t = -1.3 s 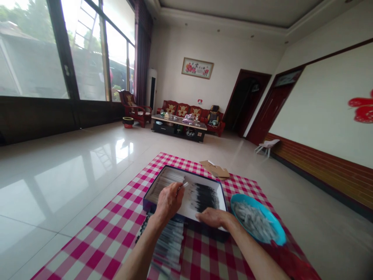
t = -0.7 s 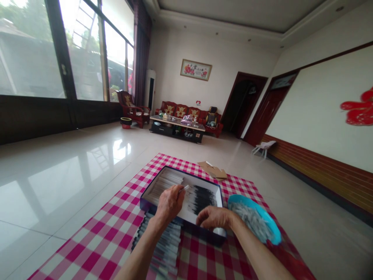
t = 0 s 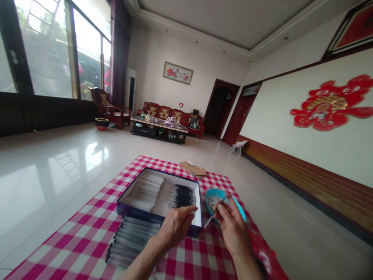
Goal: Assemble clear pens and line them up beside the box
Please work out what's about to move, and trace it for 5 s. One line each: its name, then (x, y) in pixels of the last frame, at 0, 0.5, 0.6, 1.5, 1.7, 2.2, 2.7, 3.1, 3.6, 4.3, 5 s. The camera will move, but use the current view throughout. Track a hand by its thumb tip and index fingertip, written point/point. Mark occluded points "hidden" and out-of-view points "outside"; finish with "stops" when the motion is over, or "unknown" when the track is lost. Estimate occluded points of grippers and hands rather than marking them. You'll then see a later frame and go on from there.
clear pen barrel: (188, 212) (193, 225) (193, 225) (196, 225) (196, 225) (194, 223) (194, 222) (199, 231) (199, 235) (203, 245) (201, 244)
black ink refill: (214, 213) (227, 213) (224, 214) (215, 219) (215, 220) (207, 220) hidden hidden hidden hidden hidden
left hand: (191, 214)/(197, 209) (198, 224)/(203, 226) (199, 224)/(203, 227) (201, 227)/(204, 230) (201, 226)/(204, 230) (199, 224)/(202, 224) (200, 225)/(200, 223) (204, 233)/(205, 234) (206, 238)/(207, 240) (210, 248)/(213, 249) (216, 245)/(211, 259)
right hand: (219, 204)/(224, 193) (225, 212)/(219, 208) (224, 212)/(216, 210) (213, 216)/(209, 215) (208, 220)/(204, 216) (222, 213)/(221, 213) (207, 219)/(201, 217) (243, 253)/(237, 249) (242, 260)/(235, 260) (240, 253)/(236, 253) (218, 253)/(213, 244)

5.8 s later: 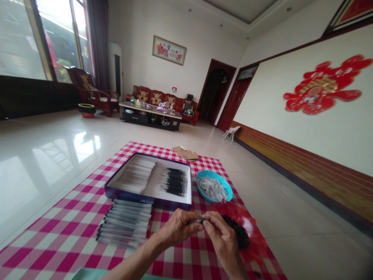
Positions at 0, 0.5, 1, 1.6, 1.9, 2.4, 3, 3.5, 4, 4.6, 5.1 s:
clear pen barrel: (189, 222) (188, 223) (187, 223) (185, 219) (183, 218) (187, 218) (174, 229) (173, 229) stops
small black end plug: (202, 221) (202, 221) (201, 222) (200, 219) (200, 218) (201, 219) (192, 232) (191, 232) (190, 232) (190, 233) (190, 229)
left hand: (203, 225)/(201, 231) (200, 227)/(196, 232) (201, 226)/(194, 232) (195, 220)/(198, 226) (197, 219)/(197, 226) (197, 216)/(198, 227) (187, 228)/(189, 234) (185, 231)/(188, 236) (184, 232)/(187, 236) (185, 231)/(185, 238) (184, 235)/(188, 237)
right hand: (207, 223)/(203, 220) (206, 223)/(203, 220) (206, 224)/(202, 221) (206, 223)/(203, 218) (205, 221)/(203, 217) (206, 219)/(202, 217) (198, 226)/(192, 235) (197, 229)/(192, 235) (196, 228)/(191, 235) (195, 229)/(192, 239) (194, 232)/(190, 240)

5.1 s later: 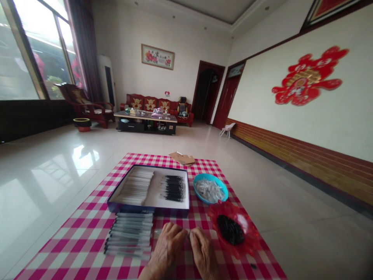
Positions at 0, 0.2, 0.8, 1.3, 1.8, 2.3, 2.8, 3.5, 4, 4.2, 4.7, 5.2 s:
clear pen barrel: (173, 233) (173, 233) (179, 224) (173, 228) (180, 224) (180, 225) (180, 225) (182, 229) (183, 231) stops
small black end plug: (189, 233) (189, 234) (194, 232) (172, 253) hidden hidden hidden hidden hidden hidden hidden hidden
clear pen cap: hidden hidden hidden hidden hidden hidden (201, 197) (190, 219) (189, 224) stops
left hand: (184, 238)/(188, 240) (185, 238)/(187, 242) (178, 226)/(180, 222) (176, 222)/(179, 217) (182, 223)/(187, 224) (181, 224)/(188, 224) (181, 225)/(187, 220) (183, 230)/(188, 221) (185, 232)/(189, 224) (184, 232)/(189, 225) (186, 233)/(190, 228) (184, 230)/(187, 242)
right hand: (193, 234)/(190, 242) (193, 233)/(191, 243) (198, 229)/(193, 231) (185, 240)/(184, 248) (207, 195)/(203, 193) (201, 186)/(203, 183) (201, 199)/(199, 194) (195, 217)/(192, 215) (197, 218)/(193, 218) (197, 218)/(194, 215) (195, 219)/(192, 213) (192, 222)/(188, 215)

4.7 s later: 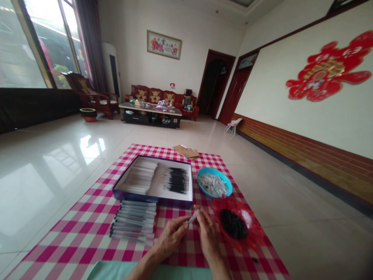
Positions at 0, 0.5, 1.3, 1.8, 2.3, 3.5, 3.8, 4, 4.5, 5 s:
clear pen barrel: (187, 223) (186, 223) (185, 221) (186, 221) (139, 212) hidden hidden hidden hidden hidden
clear pen cap: (194, 215) (192, 216) (190, 216) (192, 216) (155, 209) hidden hidden hidden hidden hidden
left hand: (189, 224)/(193, 219) (188, 222)/(190, 233) (183, 226)/(189, 214) unknown
right hand: (199, 212)/(195, 206) (195, 214)/(192, 207) (192, 214)/(190, 208) (199, 213)/(192, 207) (195, 215)/(190, 211) (190, 216)/(185, 214) (193, 212)/(187, 210) (192, 203)/(188, 199) (174, 189)/(172, 188) (176, 183)/(174, 184)

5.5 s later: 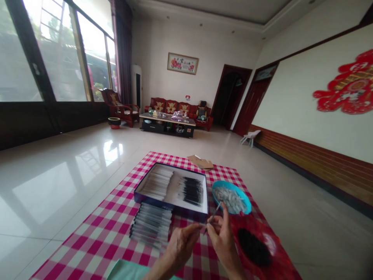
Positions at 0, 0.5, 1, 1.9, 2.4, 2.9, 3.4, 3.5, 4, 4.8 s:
clear pen barrel: (195, 229) (195, 239) (197, 239) (201, 231) (201, 237) (202, 238) (202, 238) (201, 237) (197, 237) (192, 241)
black ink refill: (213, 218) (224, 224) (216, 230) hidden hidden hidden hidden hidden hidden hidden
small black end plug: hidden hidden hidden hidden hidden hidden (230, 224) (223, 225) (211, 232) (209, 235)
left hand: (196, 232)/(201, 228) (199, 241)/(203, 238) (200, 243)/(206, 239) (205, 232)/(209, 227) (206, 238)/(210, 232) (208, 241)/(211, 238) (206, 241)/(211, 236) (205, 240)/(210, 234) (204, 238)/(209, 233) (204, 239)/(207, 240)
right hand: (209, 220)/(222, 203) (219, 230)/(238, 216) (214, 232)/(225, 219) (216, 238)/(209, 222) (247, 230)/(241, 227) (244, 232)/(241, 233) (232, 224)/(232, 225) (226, 226)/(224, 221) (213, 235)/(211, 229) (210, 237)/(209, 233)

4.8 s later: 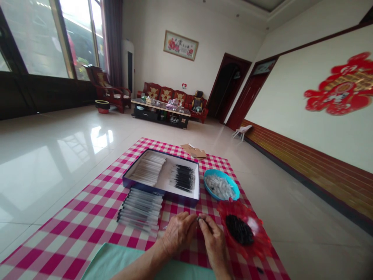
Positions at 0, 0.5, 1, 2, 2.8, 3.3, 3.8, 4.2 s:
clear pen barrel: (182, 224) (179, 225) (181, 223) (183, 220) (184, 217) (183, 217) (184, 218) (191, 209)
small black end plug: (199, 219) (197, 220) (198, 223) (201, 222) (201, 218) (200, 218) (201, 219) (207, 219)
left hand: (194, 222)/(197, 223) (193, 222)/(193, 229) (193, 224)/(193, 229) (194, 223)/(195, 227) (193, 220)/(195, 223) (194, 220)/(196, 221) (195, 222)/(196, 226) (197, 222)/(197, 225)
right hand: (201, 220)/(199, 216) (201, 221)/(199, 218) (202, 220)/(199, 227) (203, 220)/(199, 223) (204, 221)/(200, 217) (203, 220)/(199, 217) (203, 219)/(199, 225) (210, 217)/(205, 225)

